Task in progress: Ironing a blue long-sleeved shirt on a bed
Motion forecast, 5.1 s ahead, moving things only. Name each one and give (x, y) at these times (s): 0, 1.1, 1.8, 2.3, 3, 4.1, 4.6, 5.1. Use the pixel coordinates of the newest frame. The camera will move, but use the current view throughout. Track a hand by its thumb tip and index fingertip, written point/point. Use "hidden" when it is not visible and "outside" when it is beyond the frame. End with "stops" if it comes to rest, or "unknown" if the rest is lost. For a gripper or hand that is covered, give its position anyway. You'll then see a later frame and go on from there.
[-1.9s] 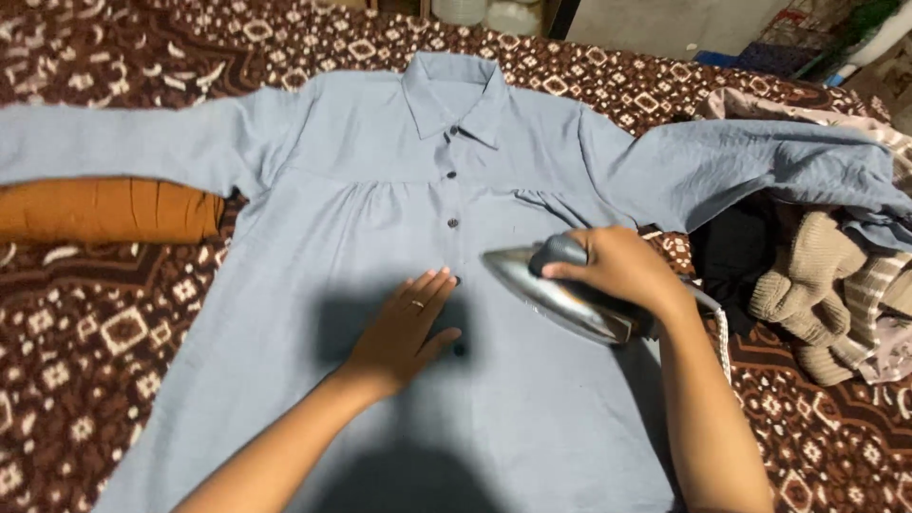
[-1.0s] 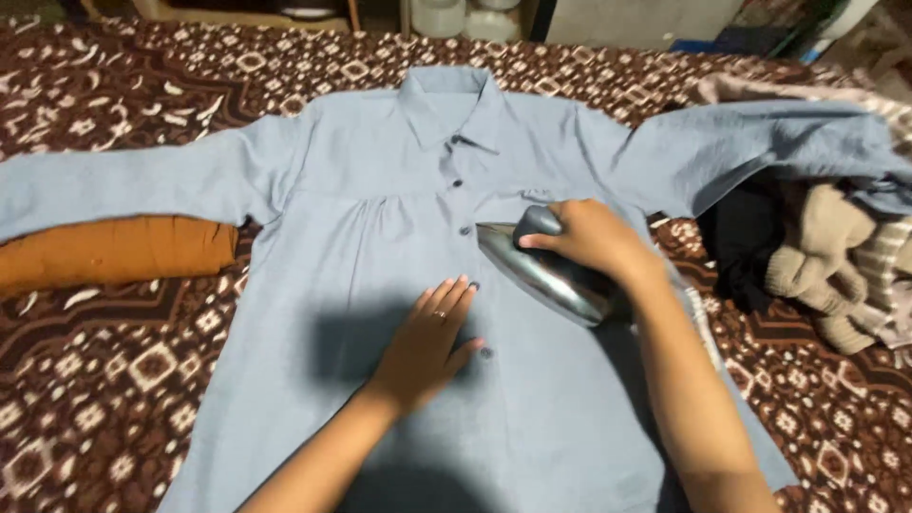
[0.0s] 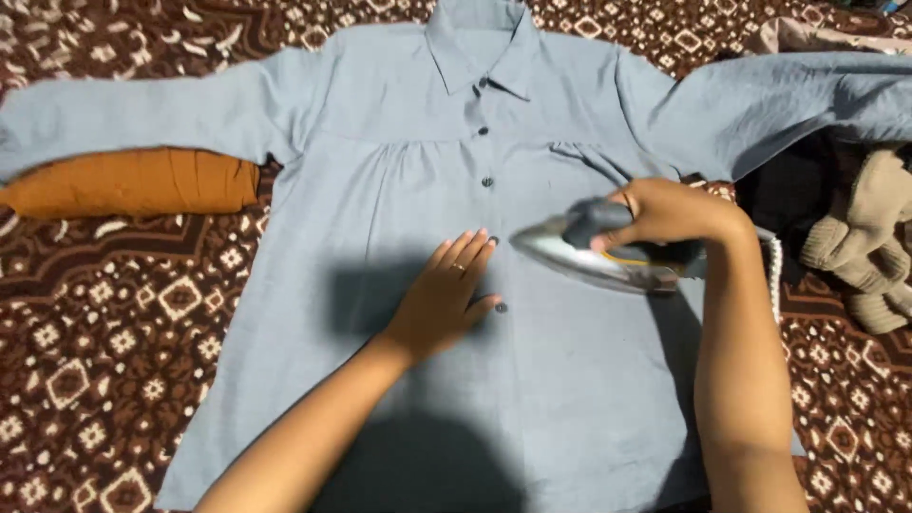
grey and silver clothes iron: (606, 249) (608, 268) (619, 242) (611, 226) (653, 388) (646, 385) (606, 224) (644, 422)
left hand: (500, 301)/(494, 244) (495, 315)/(504, 310) (513, 316)/(498, 258) (513, 316)/(495, 254) stops
right hand: (594, 254)/(625, 242) (593, 274)/(622, 260) (590, 227)/(616, 214) (602, 198)/(636, 178) (639, 413)/(663, 380) (636, 390)/(673, 353) (574, 184)/(629, 180) (628, 440)/(637, 394)

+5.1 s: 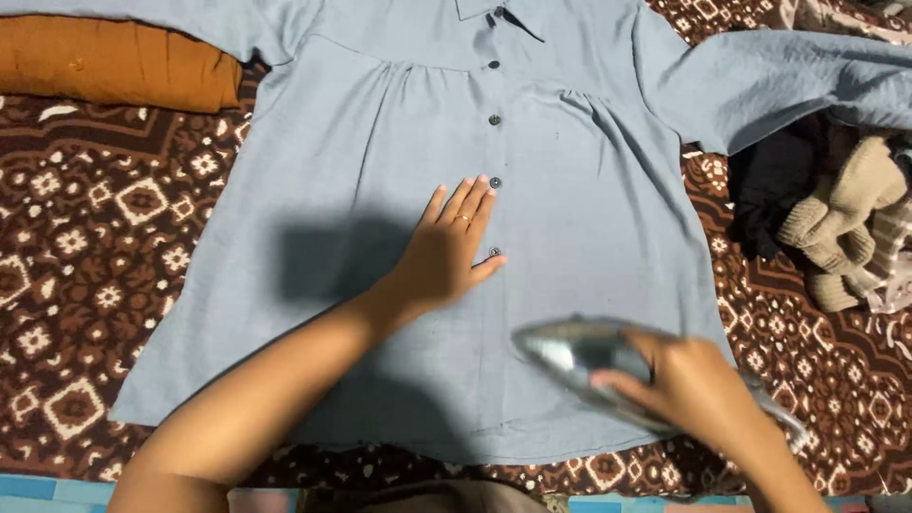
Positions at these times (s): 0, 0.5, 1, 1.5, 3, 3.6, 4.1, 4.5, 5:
grey and silver clothes iron: (613, 370) (621, 253) (645, 299) (666, 262) (531, 316) (407, 186) (403, 185) (386, 312) (382, 256)
left hand: (503, 258)/(492, 193) (510, 279)/(515, 217) (505, 278)/(513, 219) (506, 276)/(513, 217) (275, 144)/(281, 137) (262, 137)/(264, 141) (237, 132)/(257, 154) (234, 131)/(214, 156) (250, 150)/(254, 151)
right hand: (597, 385)/(609, 345) (602, 228)/(650, 210) (636, 258)/(685, 259) (655, 213)/(704, 221) (560, 289)/(555, 298) (411, 133)/(402, 151) (399, 129)/(394, 145) (379, 276)/(375, 292) (373, 238)/(386, 255)

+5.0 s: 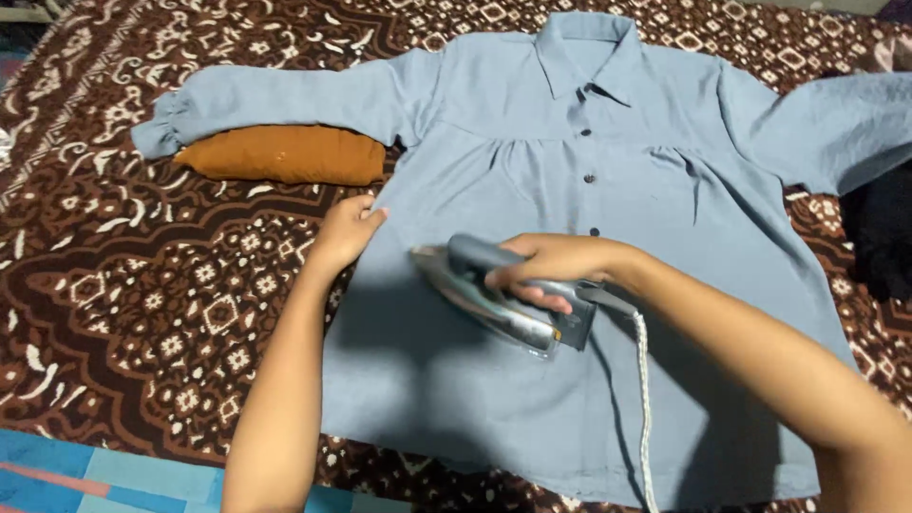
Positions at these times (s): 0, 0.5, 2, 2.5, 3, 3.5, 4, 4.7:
grey and silver clothes iron: (502, 295) (479, 282) (465, 299) (469, 272) (469, 256) (473, 260) (474, 279) (470, 290)
left hand: (383, 212)/(384, 213) (379, 210)/(374, 214) (370, 216)/(373, 221) (382, 237)/(374, 228) (366, 250)/(364, 250) (388, 220)/(375, 222) (386, 231)/(380, 231) (386, 224)/(386, 225)
right hand: (494, 280)/(505, 294) (477, 275)/(484, 256) (468, 292)/(466, 277) (475, 250)/(482, 222) (439, 224)/(481, 218) (445, 235)/(484, 222) (447, 267)/(480, 247) (450, 272)/(483, 254)

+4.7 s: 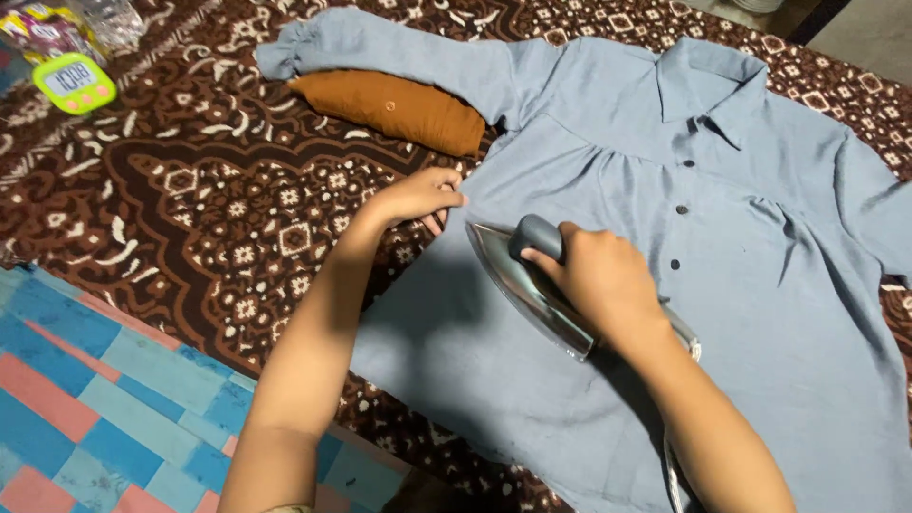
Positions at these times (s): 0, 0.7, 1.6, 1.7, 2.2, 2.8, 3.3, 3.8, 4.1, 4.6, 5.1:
grey and silver clothes iron: (542, 285) (534, 304) (533, 369) (552, 326) (559, 311) (557, 312) (552, 315) (544, 322) (537, 318) (542, 316) (524, 332)
left hand: (467, 200)/(465, 201) (465, 233)/(467, 220) (459, 218)/(458, 222) (457, 219)/(460, 222) (469, 220)/(461, 215) (470, 226)/(461, 219) (449, 225)/(455, 216) (453, 216)/(455, 210) (462, 212)/(457, 205) (468, 214)/(461, 209) (459, 211)/(454, 206)
right hand: (529, 261)/(564, 254) (519, 299)/(547, 284) (522, 364)/(554, 366) (547, 315)/(581, 304) (549, 324)/(565, 299) (549, 316)/(554, 292) (528, 298)/(536, 287) (518, 317)/(538, 309) (510, 286)/(532, 294) (515, 283)/(552, 285) (503, 321)/(531, 309)

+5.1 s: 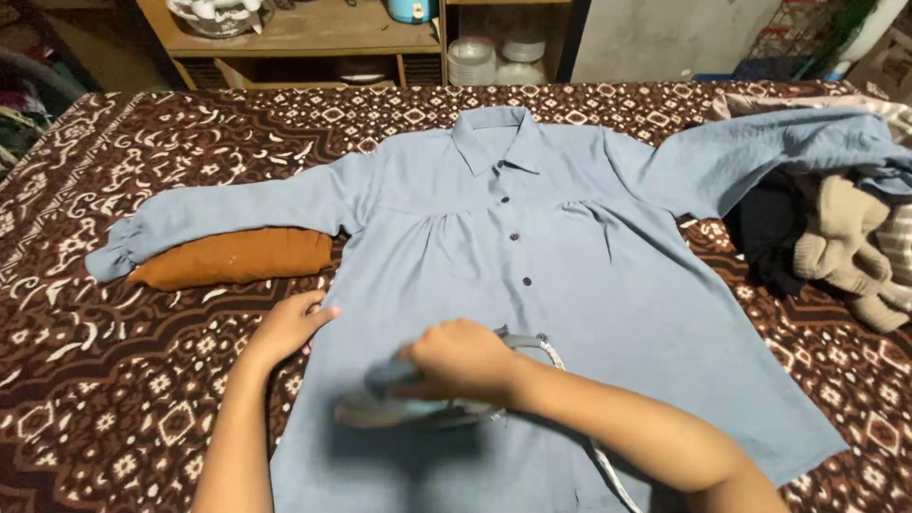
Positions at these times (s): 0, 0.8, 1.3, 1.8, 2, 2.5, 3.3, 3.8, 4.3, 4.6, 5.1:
grey and silver clothes iron: (423, 396) (432, 379) (425, 407) (426, 378) (423, 384) (421, 397) (424, 401) (417, 377) (413, 424) (415, 433) (420, 465)
right hand: (398, 397)/(424, 372) (396, 372)/(435, 355) (401, 412)/(422, 387) (393, 374)/(422, 352) (391, 383)/(417, 360) (388, 403)/(418, 378) (398, 415)/(416, 389) (379, 373)/(415, 352) (380, 428)/(399, 417) (395, 444)/(399, 423) (358, 495)/(397, 468)

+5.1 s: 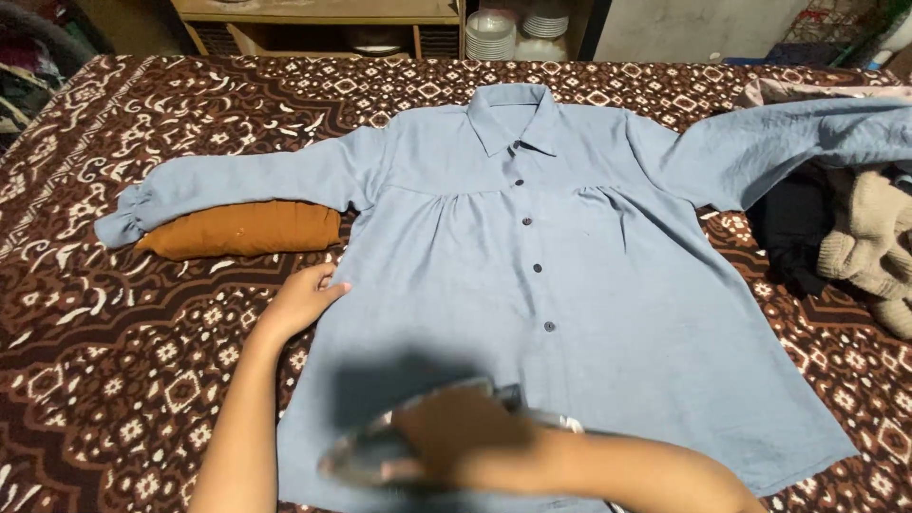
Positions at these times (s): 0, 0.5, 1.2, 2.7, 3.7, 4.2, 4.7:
grey and silver clothes iron: (420, 446) (587, 250) (594, 205) (575, 182) (636, 349) (612, 283) (629, 278)
left hand: (351, 290)/(348, 286) (368, 275)/(349, 242) (362, 272)/(335, 242) (358, 275)/(340, 246) (354, 274)/(341, 238) (349, 269)/(340, 238) (343, 278)/(328, 237)
right hand: (358, 473)/(397, 448) (575, 215)/(603, 207) (591, 165)/(616, 171) (570, 145)/(594, 147) (623, 324)/(642, 303) (596, 264)/(607, 253) (605, 262)/(627, 254)

